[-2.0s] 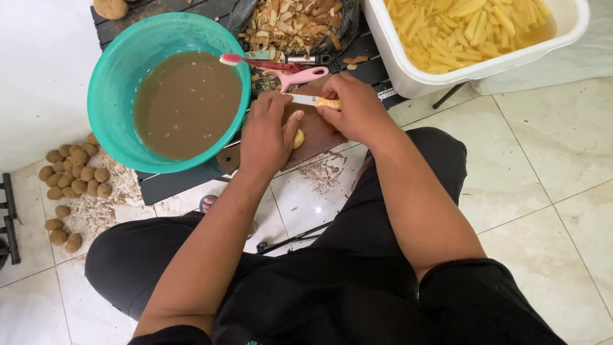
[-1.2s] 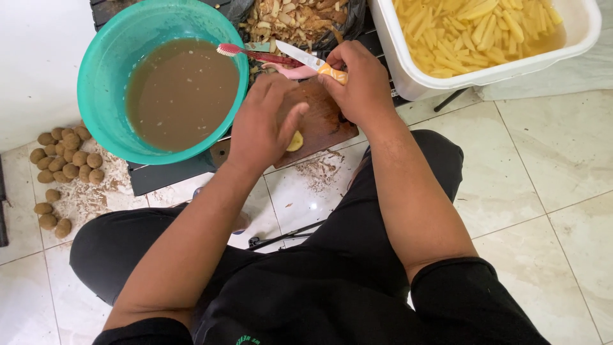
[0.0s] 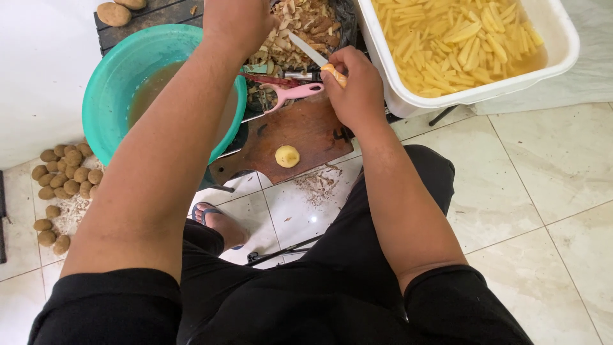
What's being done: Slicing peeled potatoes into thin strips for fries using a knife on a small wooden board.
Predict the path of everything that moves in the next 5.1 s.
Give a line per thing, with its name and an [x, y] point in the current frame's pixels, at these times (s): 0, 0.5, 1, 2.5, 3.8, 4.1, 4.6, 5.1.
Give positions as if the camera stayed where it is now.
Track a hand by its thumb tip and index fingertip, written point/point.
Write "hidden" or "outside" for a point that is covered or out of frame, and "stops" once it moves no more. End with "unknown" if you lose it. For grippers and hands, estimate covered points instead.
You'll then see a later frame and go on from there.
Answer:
orange-handled knife: [319, 59] [320, 58] [303, 100] [273, 146] stops
peeled potato: [286, 156] [286, 156] [283, 139] [268, 140] stops
left hand: [272, 9]/[260, 30] [302, 159]/[295, 134] [278, 131]/[282, 123] [272, 144]/[265, 130] [266, 145]/[263, 129] [266, 145]/[263, 127] [266, 145]/[261, 126] [265, 142]/[261, 122]
right hand: [326, 72]/[331, 65] [329, 70]/[321, 64] [317, 118]/[307, 91] [286, 188]/[281, 149] [290, 198]/[283, 161] [291, 198]/[284, 161] [288, 198]/[282, 160] [283, 195]/[278, 156]

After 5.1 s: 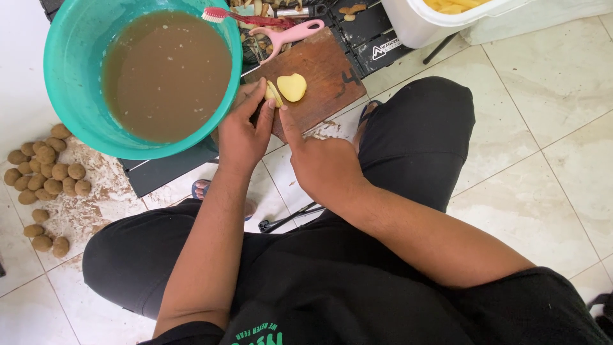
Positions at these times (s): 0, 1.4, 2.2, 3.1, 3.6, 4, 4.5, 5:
orange-handled knife: [280, 101] [291, 109] [279, 105] [275, 98] [276, 105] [278, 107] [283, 106] [287, 105]
peeled potato: [272, 94] [270, 94] [270, 93] [270, 93] [270, 94] [271, 95] [298, 89] [292, 29]
left hand: [270, 97]/[262, 74] [270, 98]/[263, 79] [270, 98]/[263, 79] [267, 99]/[264, 88] [264, 99]/[264, 88] [265, 96]/[263, 80] [304, 109]/[300, 83] [300, 47]/[294, 11]
right hand: [301, 153]/[289, 110] [305, 139]/[293, 104] [302, 157]/[293, 114] [292, 145]/[283, 104] [292, 154]/[282, 113] [299, 155]/[289, 116] [297, 150]/[299, 140] [309, 147]/[293, 110]

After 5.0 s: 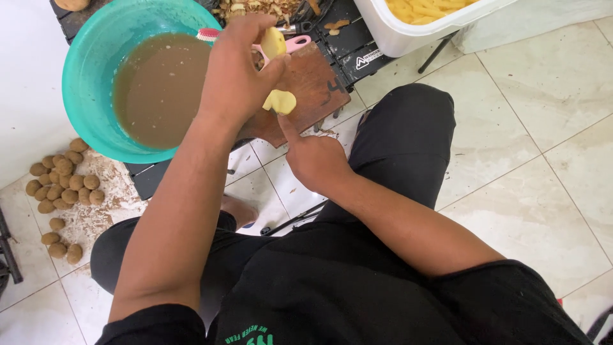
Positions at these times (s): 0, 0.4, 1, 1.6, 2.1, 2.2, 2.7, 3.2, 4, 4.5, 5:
orange-handled knife: [278, 112] [298, 113] [302, 96] [285, 106] [292, 113] [289, 118] [285, 124] [276, 119] stops
peeled potato: [273, 43] [258, 125] [256, 127] [270, 111] [269, 118] [272, 119] [263, 115] [266, 117] [268, 111] stops
left hand: [281, 59]/[274, 28] [265, 138]/[256, 111] [260, 141]/[253, 117] [274, 124]/[264, 102] [261, 119]/[261, 107] [262, 120]/[258, 107] [267, 122]/[255, 114] [274, 127]/[264, 104] [272, 117]/[260, 98] stops
right hand: [299, 151]/[283, 117] [307, 122]/[296, 101] [315, 126]/[306, 90] [305, 147]/[294, 115] [312, 150]/[304, 122] [310, 156]/[300, 128] [306, 158]/[296, 133] [294, 151]/[285, 122] [305, 161]/[292, 129] stops

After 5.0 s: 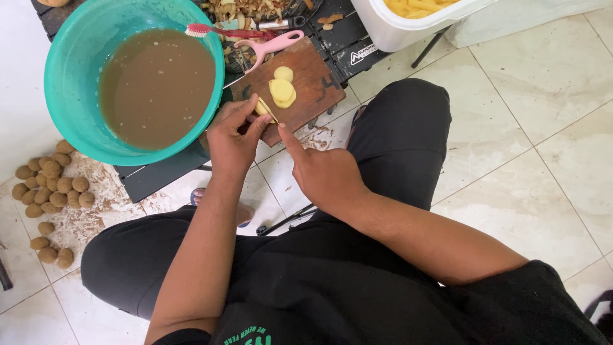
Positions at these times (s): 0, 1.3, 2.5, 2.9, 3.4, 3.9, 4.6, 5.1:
orange-handled knife: [273, 117] [262, 112] [269, 119] [265, 120] [272, 123] [271, 119] [273, 123] [282, 134]
left hand: [269, 116]/[255, 94] [259, 116]/[251, 101] [262, 119]/[253, 103] [260, 123]/[252, 95] [253, 111]/[263, 108] [251, 106]/[268, 111] [259, 115]/[252, 105] [250, 130]/[257, 122]
right hand: [300, 158]/[284, 127] [287, 152]/[269, 121] [296, 160]/[280, 128] [295, 162]/[278, 131] [298, 162]/[283, 131] [305, 161]/[278, 128] [303, 160]/[285, 131] [303, 152]/[286, 128]

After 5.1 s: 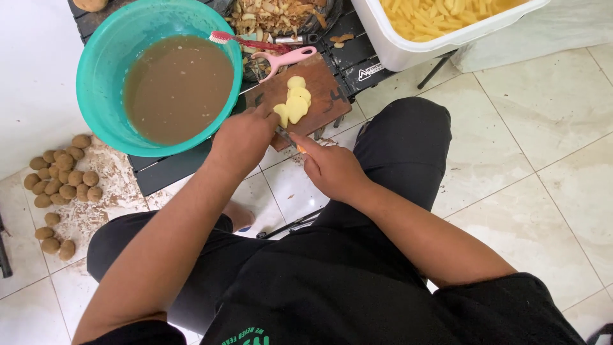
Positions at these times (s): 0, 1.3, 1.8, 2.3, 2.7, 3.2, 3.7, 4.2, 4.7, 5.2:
orange-handled knife: [289, 139] [267, 130] [266, 127] [265, 132] [301, 100] [305, 96] [306, 98] [319, 105] [298, 111] [284, 125]
left hand: [259, 134]/[267, 127] [265, 137]/[263, 130] [264, 139]/[261, 131] [264, 139]/[262, 132] [259, 135]/[264, 123] [266, 135]/[260, 125] [277, 118]/[272, 115] [361, 4]/[347, 8] [285, 131]/[267, 94] [273, 127]/[265, 106]
right hand: [308, 157]/[293, 134] [294, 163]/[279, 137] [292, 161]/[277, 134] [286, 155]/[272, 129] [322, 126]/[307, 99] [323, 118]/[308, 93] [323, 115]/[308, 92] [327, 112]/[315, 91] [312, 129]/[299, 105] [308, 158]/[292, 133]

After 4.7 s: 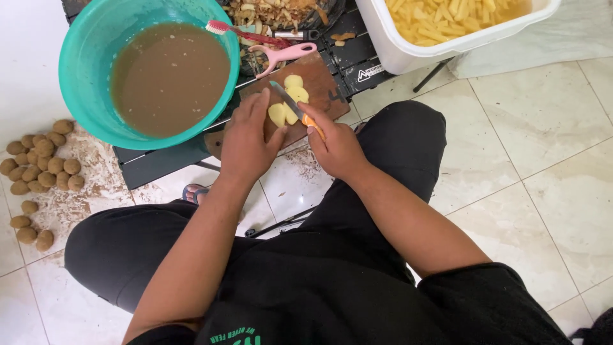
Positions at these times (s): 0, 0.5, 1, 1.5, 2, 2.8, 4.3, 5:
orange-handled knife: [298, 111] [283, 124] [280, 121] [278, 122] [276, 122] [273, 122] [272, 131] [282, 125]
oval potato slice: [277, 114] [267, 116] [268, 115] [267, 116] [266, 115] [265, 116] [268, 111] [278, 105]
left hand: [284, 131]/[267, 92] [271, 126]/[264, 104] [268, 123]/[264, 104] [266, 121]/[263, 105] [267, 122]/[262, 106] [264, 121]/[259, 105] [261, 120]/[256, 108] [267, 120]/[277, 110]
right hand: [312, 130]/[299, 105] [306, 160]/[291, 133] [298, 162]/[288, 130] [295, 163]/[286, 128] [292, 164]/[285, 128] [291, 165]/[283, 128] [283, 154]/[277, 124] [306, 154]/[288, 129]

